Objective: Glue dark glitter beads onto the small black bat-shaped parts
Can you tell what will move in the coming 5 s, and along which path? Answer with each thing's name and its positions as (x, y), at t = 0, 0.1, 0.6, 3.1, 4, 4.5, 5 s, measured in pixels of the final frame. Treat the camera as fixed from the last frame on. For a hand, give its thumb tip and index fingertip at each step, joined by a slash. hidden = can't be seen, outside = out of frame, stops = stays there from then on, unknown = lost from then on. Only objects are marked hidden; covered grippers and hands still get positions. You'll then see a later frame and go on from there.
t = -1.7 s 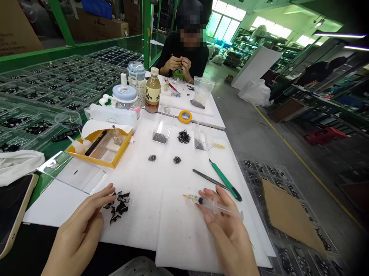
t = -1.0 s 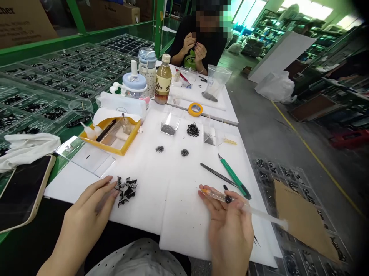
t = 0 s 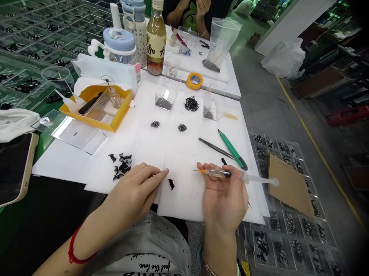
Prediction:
clear syringe with orange needle: (238, 176) (237, 176) (223, 176) (215, 188) (215, 188) (215, 188) (228, 192)
black tweezers: (224, 162) (224, 162) hidden (201, 204) hidden hidden hidden
small black bat-shaped part: (171, 184) (171, 184) (169, 190) (170, 188) (174, 193) (172, 190) (170, 190)
left hand: (157, 183)/(171, 172) (162, 186)/(170, 172) (164, 193)/(173, 186) (165, 192)/(167, 192) (166, 194)/(177, 193) (166, 193)/(172, 185) (163, 192)/(172, 184)
right hand: (240, 169)/(224, 168) (240, 172)/(227, 169) (247, 167)/(250, 166) (197, 215)/(210, 204) unknown

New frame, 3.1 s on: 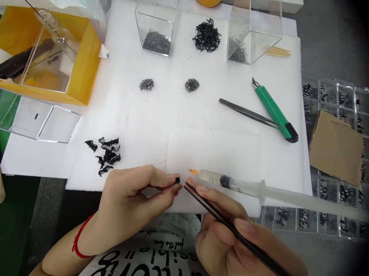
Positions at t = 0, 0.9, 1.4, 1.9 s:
clear syringe with orange needle: (259, 190) (259, 190) (259, 190) (271, 183)
small black bat-shaped part: (178, 180) (184, 187) (181, 182) (178, 181)
left hand: (171, 186)/(172, 189) (172, 189)/(188, 188) (172, 187)/(181, 176) (169, 183)/(181, 176)

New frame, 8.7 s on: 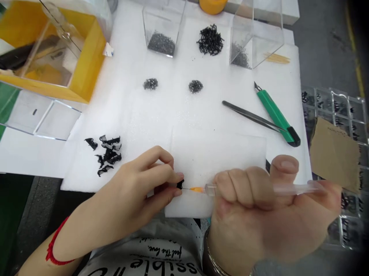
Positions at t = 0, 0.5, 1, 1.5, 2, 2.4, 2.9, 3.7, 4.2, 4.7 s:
clear syringe with orange needle: (259, 189) (263, 183) (262, 181) (260, 184) (297, 193) (286, 184) (262, 177) (264, 174) (270, 181) (276, 188)
small black bat-shaped part: (180, 184) (143, 129) stops
left hand: (170, 185)/(180, 185) (138, 134)/(148, 128) (119, 136)/(126, 143) (117, 136)/(124, 135) (190, 187)/(195, 195) (171, 176)/(191, 164) (173, 176)/(183, 172) (176, 178)/(184, 172) (173, 177)/(182, 173) (176, 177)/(182, 176)
right hand: (317, 166)/(291, 168) (314, 155)/(274, 152) (310, 152)/(275, 153) (319, 159)/(285, 158) outside/(364, 185) outside/(340, 164) (343, 168)/(297, 155) (346, 163)/(293, 153) unknown

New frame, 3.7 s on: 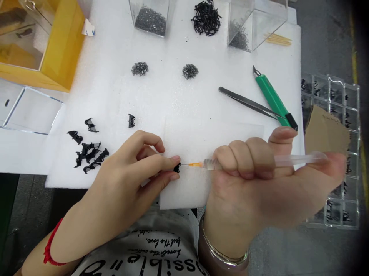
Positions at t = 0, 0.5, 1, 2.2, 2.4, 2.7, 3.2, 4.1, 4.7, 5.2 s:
clear syringe with orange needle: (259, 162) (265, 169) (271, 175) (257, 168) (257, 166) (257, 167) (254, 166) (268, 171) (271, 171) (276, 169)
small black bat-shaped part: (177, 167) (177, 167) (177, 168) (176, 168) (176, 168) (156, 140) (131, 121) stops
left hand: (169, 170)/(178, 163) (166, 168)/(175, 164) (169, 168)/(174, 168) (168, 169)/(171, 169) (169, 170)/(175, 167) (143, 144)/(147, 137) (93, 125)/(98, 110) (157, 183)/(184, 179) (177, 191)/(178, 187) (188, 193)/(175, 193)

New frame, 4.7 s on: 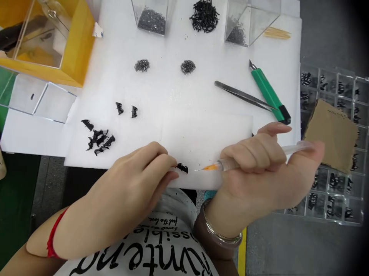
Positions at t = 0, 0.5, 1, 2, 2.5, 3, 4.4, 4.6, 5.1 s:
clear syringe with orange needle: (259, 156) (264, 154) (253, 154) (253, 154) (254, 155) (255, 156) (251, 160) (251, 161) (258, 164)
small black bat-shaped part: (182, 168) (181, 171) (180, 171) (180, 172) (180, 171) (180, 172) (180, 171) (180, 171) (169, 159)
left hand: (173, 171)/(174, 168) (183, 173)/(172, 174) (180, 174)/(171, 178) (179, 175)/(169, 178) (179, 175)/(170, 178) (179, 174)/(169, 176) (179, 175)/(168, 177) (178, 174)/(168, 177) (161, 158)/(154, 156)
right hand: (307, 140)/(294, 138) (326, 151)/(289, 137) (310, 142)/(258, 132) (310, 146)/(265, 134) unknown

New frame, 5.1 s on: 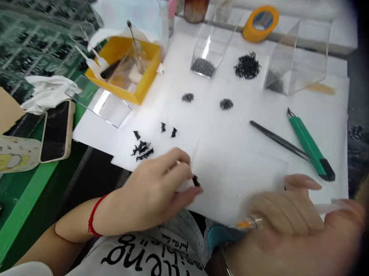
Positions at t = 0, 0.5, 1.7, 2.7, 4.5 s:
clear syringe with orange needle: (291, 215) (286, 210) (286, 208) (297, 213) (313, 229)
small black bat-shaped part: (196, 182) (162, 126) stops
left hand: (192, 179)/(187, 176) (155, 131)/(160, 122) (167, 165)/(182, 165) (206, 202)/(210, 200) (206, 199)/(208, 199)
right hand: (343, 199)/(304, 186) (352, 197)/(308, 188) outside/(329, 195) outside/(333, 199) outside/(331, 213)

